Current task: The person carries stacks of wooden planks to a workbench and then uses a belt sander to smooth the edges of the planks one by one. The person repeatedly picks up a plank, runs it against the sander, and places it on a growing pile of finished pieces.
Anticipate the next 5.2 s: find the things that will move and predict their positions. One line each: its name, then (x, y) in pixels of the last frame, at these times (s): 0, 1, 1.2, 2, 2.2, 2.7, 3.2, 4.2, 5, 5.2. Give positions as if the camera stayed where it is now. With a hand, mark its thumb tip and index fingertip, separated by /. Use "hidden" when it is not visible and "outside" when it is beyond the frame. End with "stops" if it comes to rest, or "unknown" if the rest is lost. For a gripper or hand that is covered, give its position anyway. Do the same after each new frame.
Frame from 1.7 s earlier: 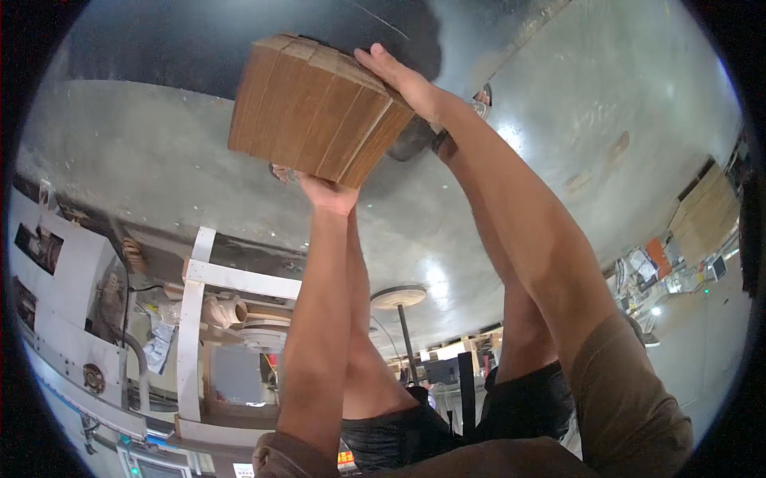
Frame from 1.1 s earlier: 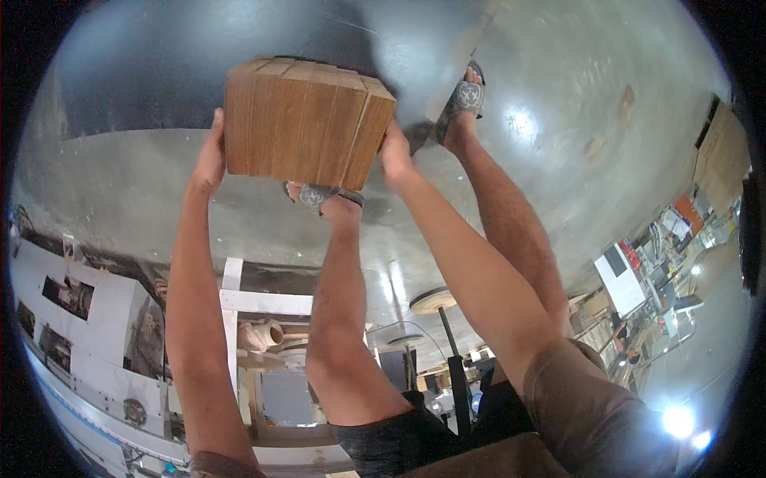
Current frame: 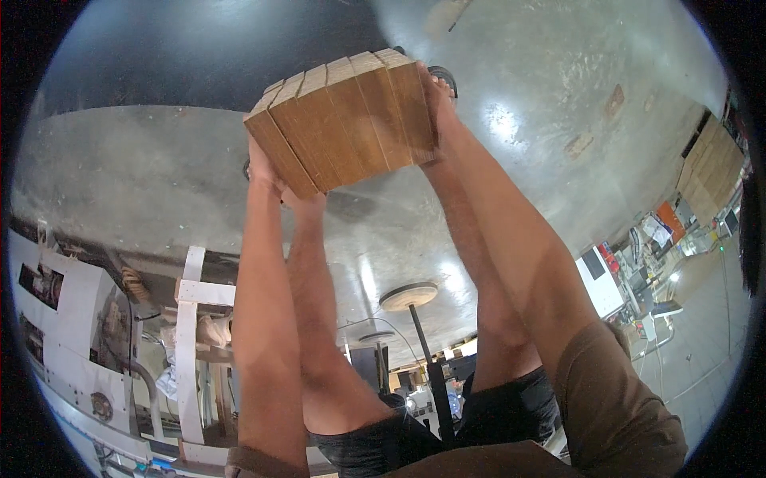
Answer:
stack of brown wooden planks: (345, 122) (368, 141) (370, 145) (367, 151) (366, 149) (378, 155) (356, 278) (253, 476) (246, 472) (247, 470)
left hand: (250, 121)/(280, 115) (287, 125)/(324, 114) (286, 132)/(320, 119) unknown
right hand: (430, 68)/(395, 68) (432, 102)/(412, 88) (409, 103)/(409, 83) (405, 101)/(418, 79) (406, 99)/(419, 77) (412, 101)/(425, 80) (475, 197)/(418, 194) outside/(221, 466) (195, 469)/(214, 449) (195, 466)/(217, 445)

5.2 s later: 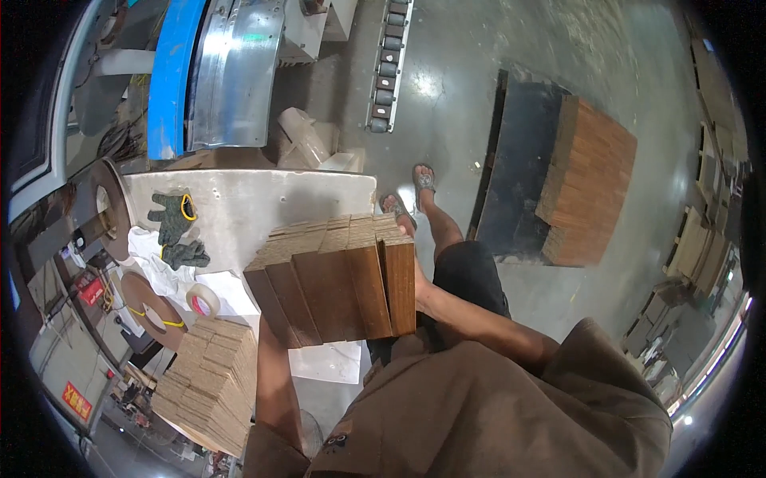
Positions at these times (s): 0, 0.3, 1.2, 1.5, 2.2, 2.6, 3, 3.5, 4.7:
stack of brown wooden planks: (334, 281) (329, 281) (325, 277) (324, 278) (319, 276) (317, 275) (306, 273) (275, 250) (286, 231)
right hand: (403, 228)/(367, 239) (402, 229)/(367, 241) (396, 229)/(362, 237) (396, 232)/(363, 239) (382, 234)/(351, 238) (406, 251)/(370, 251) (388, 258)/(362, 247) (357, 241)/(342, 228) (405, 242)/(382, 230)

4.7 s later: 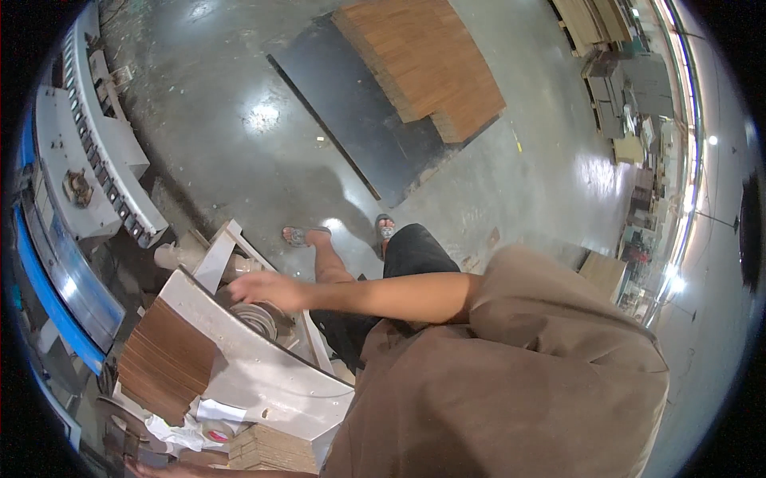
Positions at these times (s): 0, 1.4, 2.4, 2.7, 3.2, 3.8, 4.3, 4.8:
stack of brown wooden planks: hidden (410, 117) (412, 116) (411, 118) (416, 122) (411, 130) (396, 176) (382, 198)
left hand: (136, 464)/(125, 454) (378, 105)/(374, 102) (370, 97)/(365, 94) (371, 96)/(368, 95) (374, 86)/(373, 87) (377, 108)/(375, 108) (366, 165)/(362, 171) (347, 190)/(344, 196)
right hand: (239, 289)/(233, 291) (423, 125)/(411, 129) (434, 118)/(413, 116) (435, 116)/(416, 112) (440, 115)/(420, 111) (440, 125)/(421, 125) (428, 180)/(413, 181) (416, 196)/(404, 197)

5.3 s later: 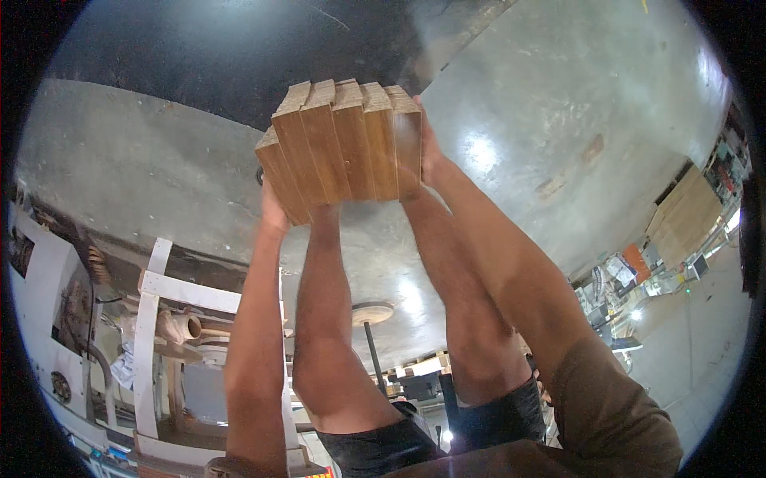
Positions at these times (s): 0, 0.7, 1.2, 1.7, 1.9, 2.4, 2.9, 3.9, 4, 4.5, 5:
stack of brown wooden planks: (342, 146) (346, 141) (372, 149) (366, 153) (359, 160) (351, 166) (343, 183) outside outside outside outside
left hand: (266, 165)/(284, 157) (268, 146)/(288, 142) (293, 157)/(314, 145) (298, 144)/(327, 125) (297, 156)/(326, 140) (295, 158)/(324, 145) (281, 165)/(310, 152) outside/(298, 458) outside/(288, 469) (253, 463)/(257, 449) (238, 449)/(242, 435)
right hand: (421, 93)/(375, 105) (430, 96)/(388, 104) (444, 91)/(408, 103) (436, 89)/(397, 104) (425, 94)/(392, 110) (420, 98)/(382, 113) (427, 114)/(381, 121) outside outside outside/(225, 463) (203, 472)/(213, 446)

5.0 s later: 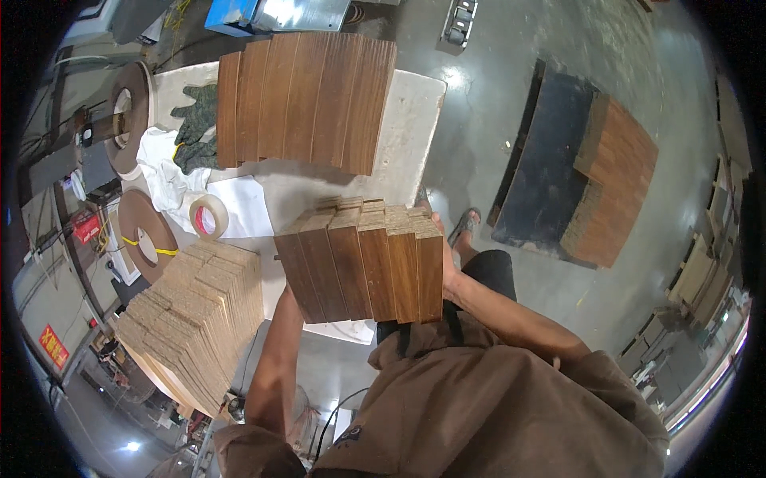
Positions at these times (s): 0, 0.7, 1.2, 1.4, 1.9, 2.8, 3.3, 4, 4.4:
stack of brown wooden planks: (361, 261) (356, 257) (355, 254) (351, 251) (348, 253) (300, 214) (285, 229) stops
left hand: (320, 235)/(335, 235) (295, 245)/(305, 244) (285, 234)/(293, 234) (272, 229)/(291, 228) (275, 245)/(287, 235) (225, 201)/(217, 195) (465, 196)/(439, 168) (354, 179)/(350, 177) (355, 189)/(348, 172)
right hand: (439, 215)/(406, 215) (434, 217)/(402, 220) (431, 217)/(408, 214) (433, 219)/(412, 212) (429, 232)/(410, 228) (364, 204)/(350, 204) (484, 163)/(461, 169) (395, 67)/(382, 59) (378, 98)/(355, 88)

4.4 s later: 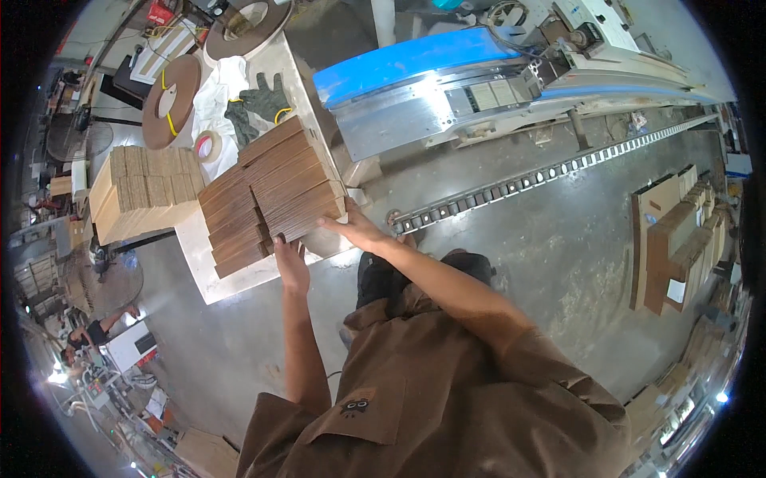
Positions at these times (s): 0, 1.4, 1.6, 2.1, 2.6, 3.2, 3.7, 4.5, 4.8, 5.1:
small bundle of brown planks: (311, 215) (422, 99) stops
single brown wooden plank: hidden hidden hidden hidden hidden (431, 87) (486, 99) (489, 86) (485, 89) (501, 85)
left hand: (276, 239)/(286, 223) (380, 150)/(373, 148) (422, 234)/(421, 231) (441, 275)/(436, 274) (477, 295)/(476, 295) (436, 115)/(418, 83) (473, 120)/(462, 93) (477, 101)/(481, 87) (474, 107)/(480, 87) (493, 104)/(495, 88)
right hand: (321, 222)/(332, 195) (467, 119)/(457, 120) (525, 182)/(523, 190) (535, 218)/(534, 219) (556, 205)/(548, 206) (532, 160)/(522, 159) (517, 138)/(506, 138) (502, 104)/(491, 103) (499, 102)/(487, 98) (509, 107)/(501, 96)

